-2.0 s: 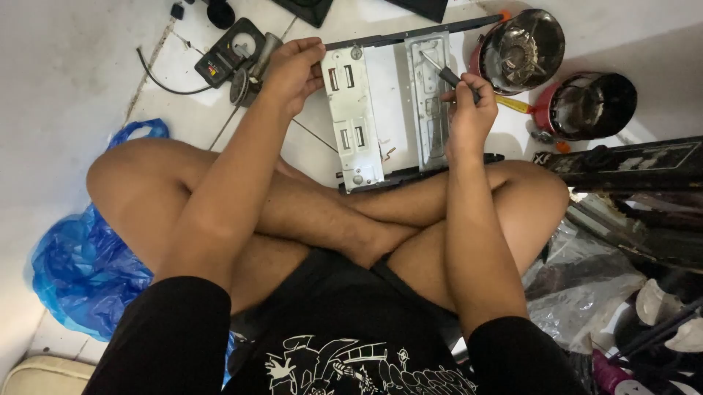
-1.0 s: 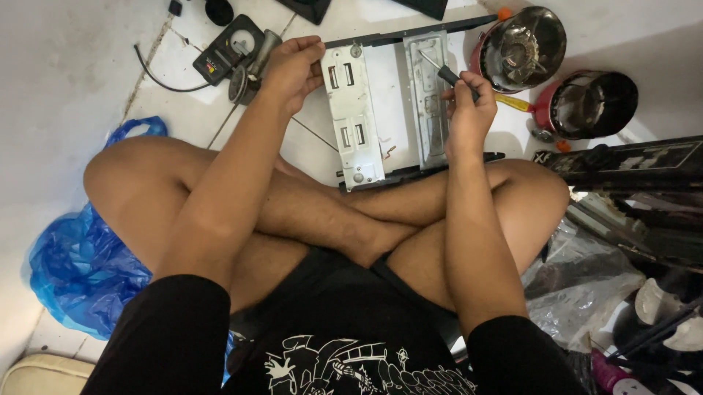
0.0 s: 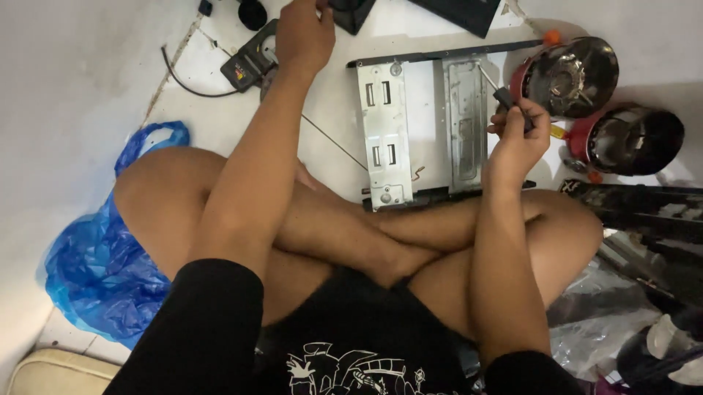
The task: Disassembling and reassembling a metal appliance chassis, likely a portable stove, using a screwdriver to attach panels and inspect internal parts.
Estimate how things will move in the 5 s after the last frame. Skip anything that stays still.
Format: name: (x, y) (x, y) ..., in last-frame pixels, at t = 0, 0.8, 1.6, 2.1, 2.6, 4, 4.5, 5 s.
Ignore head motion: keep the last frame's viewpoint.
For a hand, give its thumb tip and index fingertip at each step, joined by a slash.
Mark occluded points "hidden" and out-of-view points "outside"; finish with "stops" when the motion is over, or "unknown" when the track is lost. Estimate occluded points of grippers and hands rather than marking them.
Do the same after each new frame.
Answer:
black-handled screwdriver: (504, 98) (493, 84) (504, 85) (456, 126) (443, 211) (426, 206) (421, 224) (426, 224)
left hand: (326, 14)/(326, 10) outside unknown
right hand: (516, 112)/(520, 102) (507, 100)/(510, 89) (519, 97)/(519, 91) (479, 132)/(472, 121) (464, 228)/(461, 211) (438, 219)/(430, 195) (410, 230)/(405, 191) (411, 226)/(405, 194)

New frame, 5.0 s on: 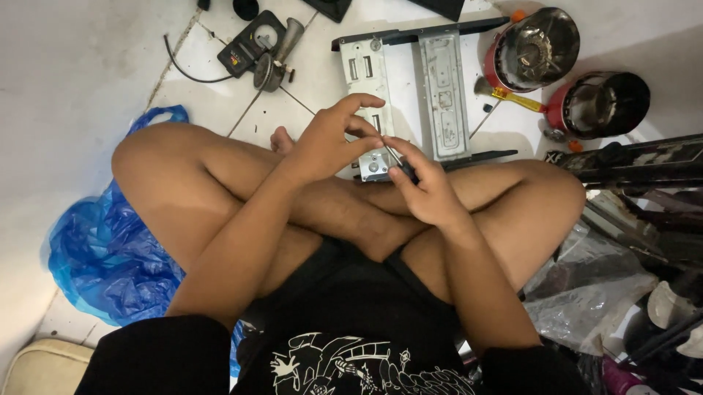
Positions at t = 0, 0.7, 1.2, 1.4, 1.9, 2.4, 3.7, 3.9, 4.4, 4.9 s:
black-handled screwdriver: (404, 166) (411, 160) (422, 149) (423, 149) (422, 143) (387, 106) (367, 82) (367, 82) (367, 82) (360, 81)
metal stove chassis with black side panels: (410, 101) (410, 101) (406, 102) (411, 107) (420, 107) (426, 104) (419, 96) stops
tiny screw: (383, 139) (395, 132) (411, 118) (412, 118) (409, 110) (365, 72) hidden hidden hidden hidden
left hand: (377, 145)/(382, 109) (371, 107)/(378, 108) (331, 44)/(332, 30) (331, 44)/(345, 37) (342, 50)/(355, 44) stops
right hand: (391, 170)/(382, 138) (400, 160)/(398, 128) (411, 154)/(416, 120) (412, 154)/(417, 121) (411, 148)/(413, 113) (379, 116)/(371, 73) (366, 91)/(353, 55) (365, 89)/(352, 55) (359, 93)/(360, 58) (356, 86)/(355, 65)

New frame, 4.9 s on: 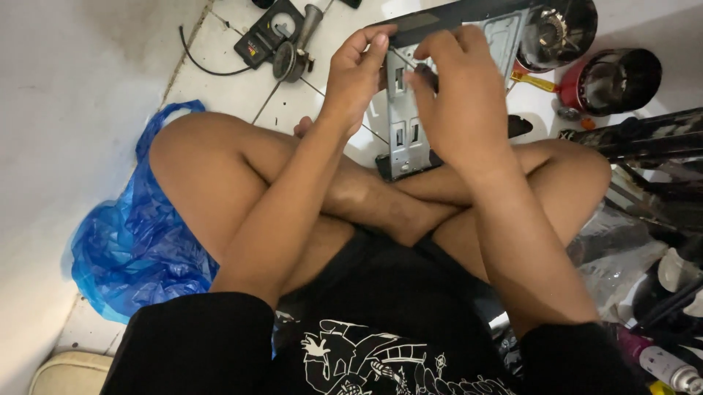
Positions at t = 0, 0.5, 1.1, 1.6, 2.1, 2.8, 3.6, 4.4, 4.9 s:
black-handled screwdriver: (425, 74) (434, 88) (429, 79) (421, 80) (422, 81) (419, 82) (424, 78) (418, 79) (413, 78)
right hand: (418, 78)/(422, 57) (418, 74)/(431, 60) (422, 74)/(444, 78) (420, 90)/(440, 69) (421, 96)/(444, 63) (413, 96)/(436, 62) (421, 98)/(434, 87) (418, 98)/(437, 75) (414, 88)/(442, 89)

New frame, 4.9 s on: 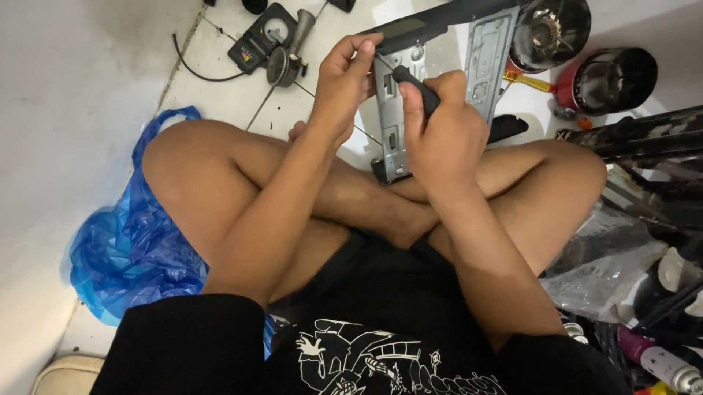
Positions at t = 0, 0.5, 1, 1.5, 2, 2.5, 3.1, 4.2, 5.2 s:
black-handled screwdriver: (405, 78) (406, 78) (474, 75) (537, 125) (498, 102) (491, 101) (485, 100) stops
metal stove chassis with black side panels: (444, 84) (446, 86) (438, 88) (433, 89) (422, 78) (425, 73) (412, 74) stops
left hand: (370, 49)/(382, 42) (372, 50)/(383, 44) (370, 50)/(376, 39) (360, 60)/(356, 43) (345, 32)/(337, 14) (350, 17)/outside (387, 26)/outside (436, 22)/(450, 30) (441, 23)/(445, 40)
right hand: (406, 88)/(434, 88) (403, 79)/(432, 92) (524, 70)/(508, 78) (587, 93)/(547, 108) (479, 88)/(479, 105) (474, 90)/(469, 78) (468, 89)/(464, 75) stops

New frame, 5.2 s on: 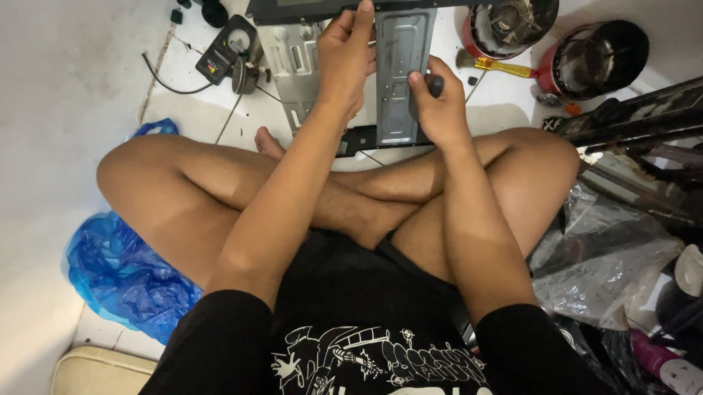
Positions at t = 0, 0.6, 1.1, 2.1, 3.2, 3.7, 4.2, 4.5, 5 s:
black-handled screwdriver: (434, 86) (432, 86) (434, 87) (465, 76) (479, 68) (479, 65) (479, 71) stops
metal stove chassis with black side panels: (358, 70) (357, 70) (356, 70) (374, 64) (376, 66) stops
left hand: (366, 10)/(378, 28) (364, 9)/(375, 30) (365, 10)/(376, 34) (372, 39)/(378, 61) (375, 46)/(382, 78) (375, 48)/(383, 78) (378, 50)/(387, 74) (380, 51)/(388, 76) (380, 53)/(385, 82)
right hand: (414, 78)/(413, 59) (412, 79)/(411, 60) (414, 81)/(412, 62) (440, 55)/(440, 53) (465, 42)/(455, 68) (465, 44)/(454, 66) (460, 50)/(451, 65) (461, 50)/(452, 66) (463, 51)/(455, 70)

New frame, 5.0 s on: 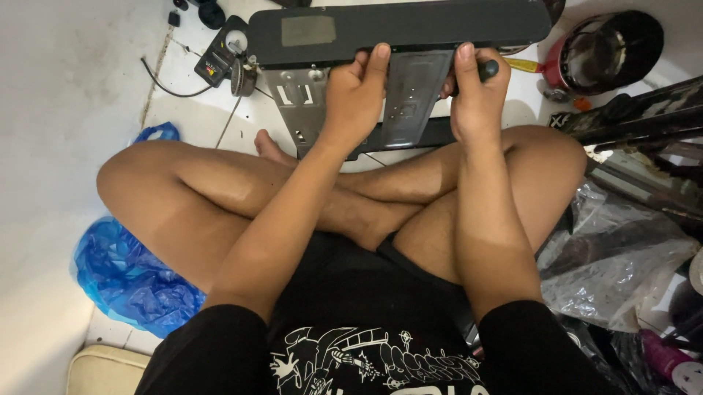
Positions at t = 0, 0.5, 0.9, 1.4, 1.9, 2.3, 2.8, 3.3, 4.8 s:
black-handled screwdriver: (485, 70) (493, 67) (496, 55) (503, 43) (495, 31) (488, 31) stops
metal stove chassis with black side panels: (382, 71) (384, 66) (384, 51) (395, 33) (394, 27) (386, 32) (384, 27) stops
left hand: (383, 53)/(388, 82) (385, 57)/(393, 83) (346, 168)/(348, 155) outside outside outside outside outside (350, 50)/(347, 41)
right hand: (467, 50)/(459, 69) (474, 48)/(469, 66) (479, 34)/(475, 61) (487, 25)/(484, 42) (476, 17)/(471, 33) (468, 20)/(466, 36) (466, 12)/(462, 32) (466, 16)/(463, 30) (465, 7)/(462, 29)

